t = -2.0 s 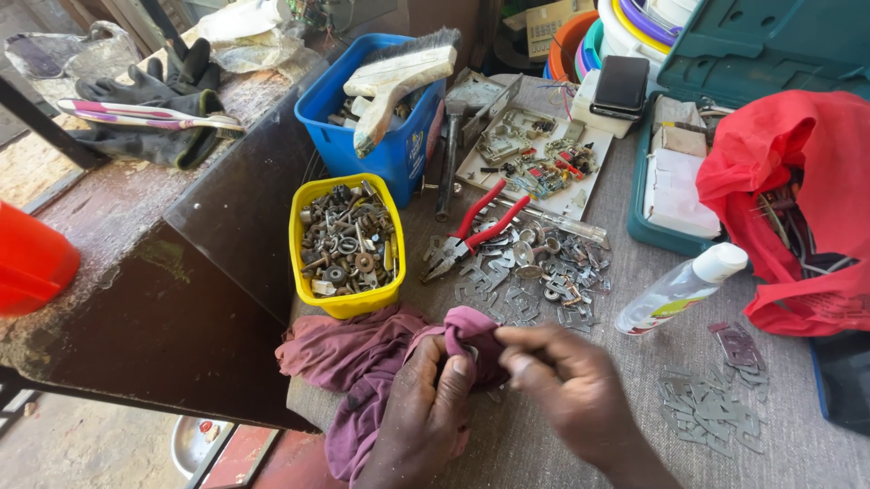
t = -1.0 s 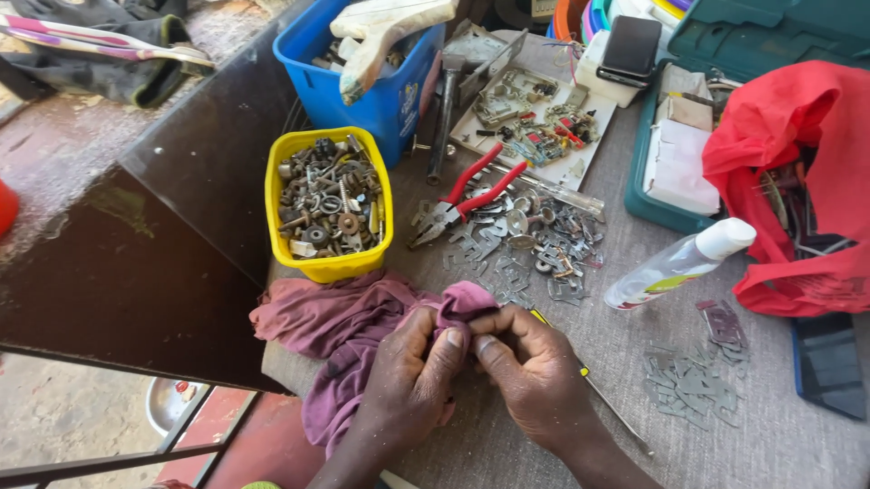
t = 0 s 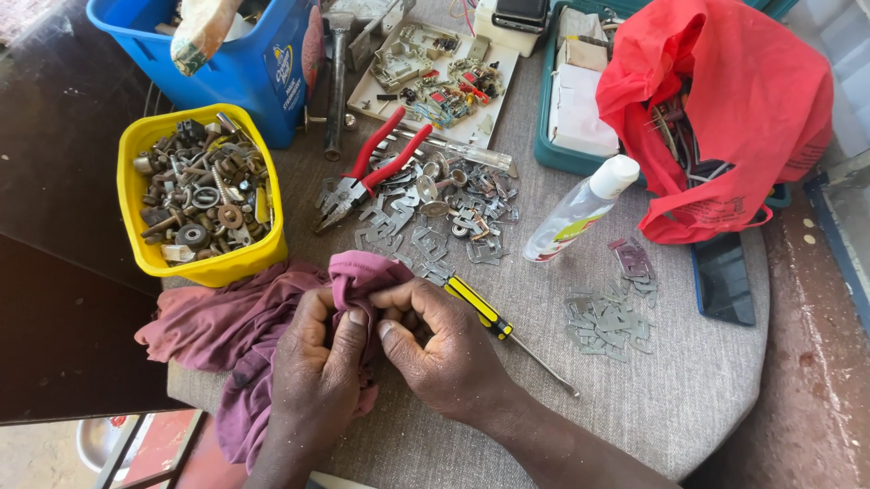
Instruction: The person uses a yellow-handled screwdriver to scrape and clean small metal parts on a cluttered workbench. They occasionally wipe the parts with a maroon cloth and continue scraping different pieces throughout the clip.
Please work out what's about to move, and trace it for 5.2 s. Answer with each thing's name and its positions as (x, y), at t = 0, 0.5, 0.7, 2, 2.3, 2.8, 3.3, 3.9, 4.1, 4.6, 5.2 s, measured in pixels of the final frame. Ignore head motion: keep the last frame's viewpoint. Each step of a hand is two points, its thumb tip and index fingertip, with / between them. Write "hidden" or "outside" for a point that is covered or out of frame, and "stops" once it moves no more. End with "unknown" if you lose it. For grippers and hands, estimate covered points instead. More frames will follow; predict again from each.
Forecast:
maroon cloth: (265, 334) (278, 335) (272, 324) (260, 339) (270, 328) (256, 307) (265, 317) (288, 334) stops
yellow-handled screwdriver: (502, 329) (502, 329) (502, 329) (502, 329) (502, 329) (502, 329) (502, 329) (574, 305) (639, 296) (662, 366) (594, 432)
E-shaped metal plate: hidden (386, 316) (394, 321) (370, 328) (394, 321) hidden hidden hidden hidden hidden hidden
E-shaped metal plate: (408, 335) (408, 335) (408, 335) (408, 335) (408, 335) (408, 335) (408, 335) (430, 326) (451, 338) (479, 359) (493, 359)
left hand: (358, 310)/(363, 307) (365, 302)/(369, 340) (327, 296)/(344, 335) (341, 298)/(346, 344) (281, 282)/(335, 288) (286, 310)/(223, 274) (292, 299)/(265, 326) (412, 344)/(417, 324) (460, 358)/(432, 358) (464, 360)/(456, 347) (483, 361)/(471, 361)
right hand: (382, 321)/(372, 307) (404, 306)/(403, 313) (415, 303)/(409, 312) (380, 322)/(383, 307) (402, 309)/(407, 305) (640, 300)/(638, 282) (503, 318)/(506, 284) (577, 333)/(566, 288) (637, 318)/(619, 261) (622, 369)/(636, 360) (544, 415)/(575, 419)

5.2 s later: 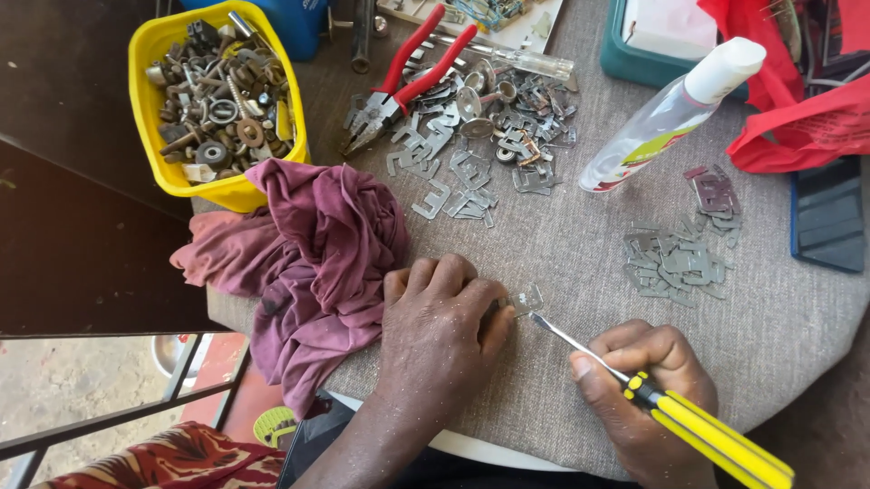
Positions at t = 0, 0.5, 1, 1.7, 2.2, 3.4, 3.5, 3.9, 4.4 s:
yellow-handled screwdriver: (643, 391) (646, 381) (602, 382) (585, 361) (596, 353) (595, 352) (602, 360) (606, 352) (607, 352)
right hand: (578, 364)/(616, 370) (582, 354)/(591, 339) (567, 350)/(575, 343) (551, 338)/(558, 345) (559, 337)/(561, 342) (554, 336)/(560, 342) (557, 341)/(566, 347) (557, 337)/(565, 341) (560, 337)/(565, 338)

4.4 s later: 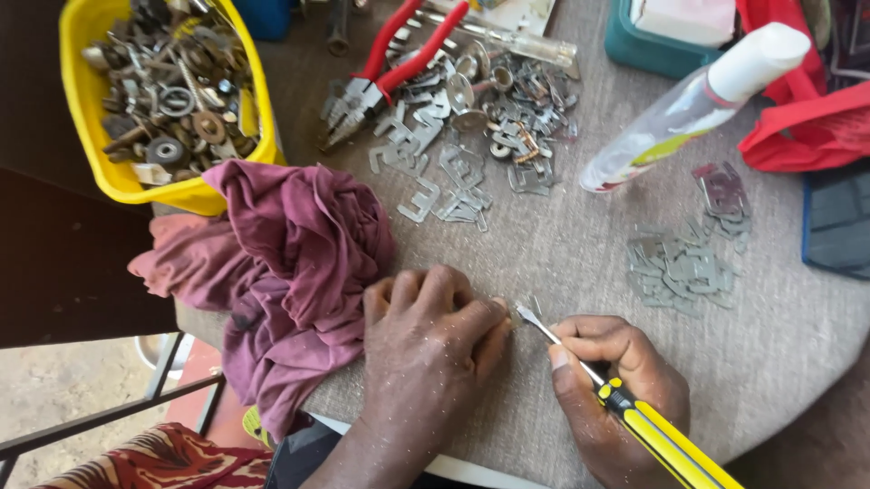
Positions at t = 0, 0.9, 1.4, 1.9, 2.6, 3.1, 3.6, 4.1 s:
yellow-handled screwdriver: (614, 395) (611, 401) (641, 406) (638, 397) (620, 385) (629, 380) (622, 383) (611, 377)
left hand: (512, 317)/(491, 326) (517, 321)/(492, 333) (520, 317)/(518, 315) (517, 325)/(518, 319) (520, 331)/(514, 329) (521, 327)/(518, 327) (517, 322)/(515, 324) (514, 320)/(513, 319)
right hand: (556, 353)/(562, 355) (553, 360)/(559, 359) (581, 360)/(581, 343) (575, 356)/(573, 346) (562, 342)/(561, 331) (575, 341)/(569, 327) (568, 340)/(565, 331) (557, 337)/(553, 324)

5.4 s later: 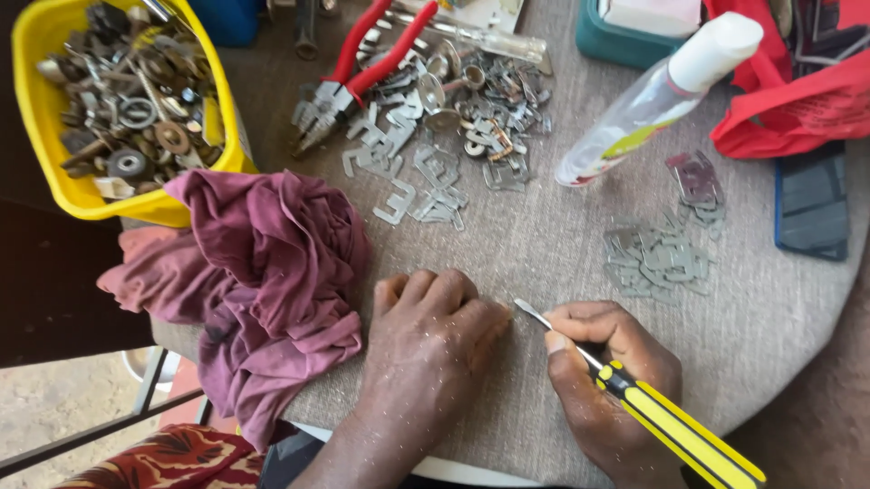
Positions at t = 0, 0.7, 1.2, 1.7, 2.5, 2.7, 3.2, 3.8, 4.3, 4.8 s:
yellow-handled screwdriver: (614, 379) (604, 381) (601, 374) (604, 366) (668, 378) (640, 390) (619, 414) (614, 415) (612, 416) (611, 403)
left hand: (505, 321)/(493, 323) (507, 320)/(496, 327) (505, 316)/(499, 321) (511, 317)/(504, 321) (513, 336)/(483, 336) (499, 327)/(486, 303) (504, 328)/(493, 313) stops
right hand: (555, 337)/(552, 328) (546, 341)/(544, 334) (544, 335)/(545, 326) (550, 332)/(550, 317) (596, 333)/(597, 321) (568, 352)/(569, 345) (553, 372)/(553, 366) (552, 370)/(549, 362) (545, 371)/(545, 362) (548, 362)/(547, 350)

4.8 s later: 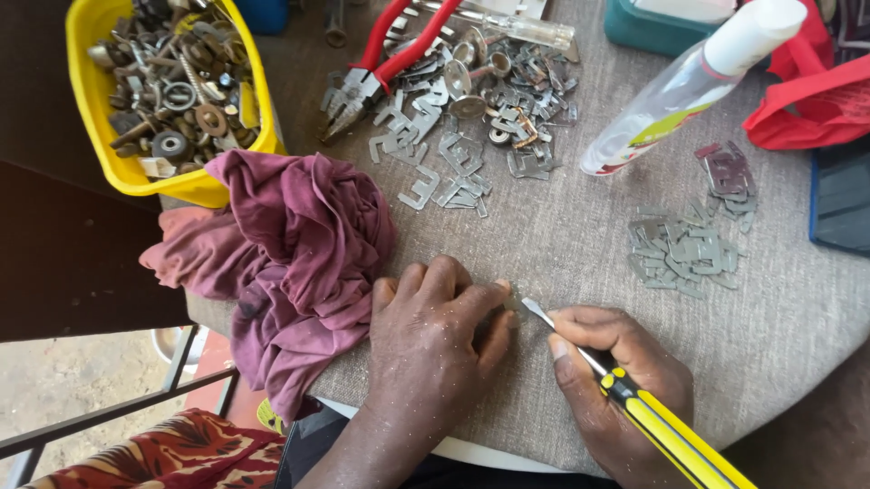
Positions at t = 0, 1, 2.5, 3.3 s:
yellow-handled screwdriver: (618, 386) (602, 358) (613, 381) (680, 386)
left hand: (515, 310)/(503, 298) (511, 308)/(503, 290) (512, 310)/(503, 283) (510, 301)/(488, 316)
right hand: (556, 344)/(556, 332) (545, 319)/(546, 305) (548, 339)/(549, 333) (601, 336)/(602, 327)

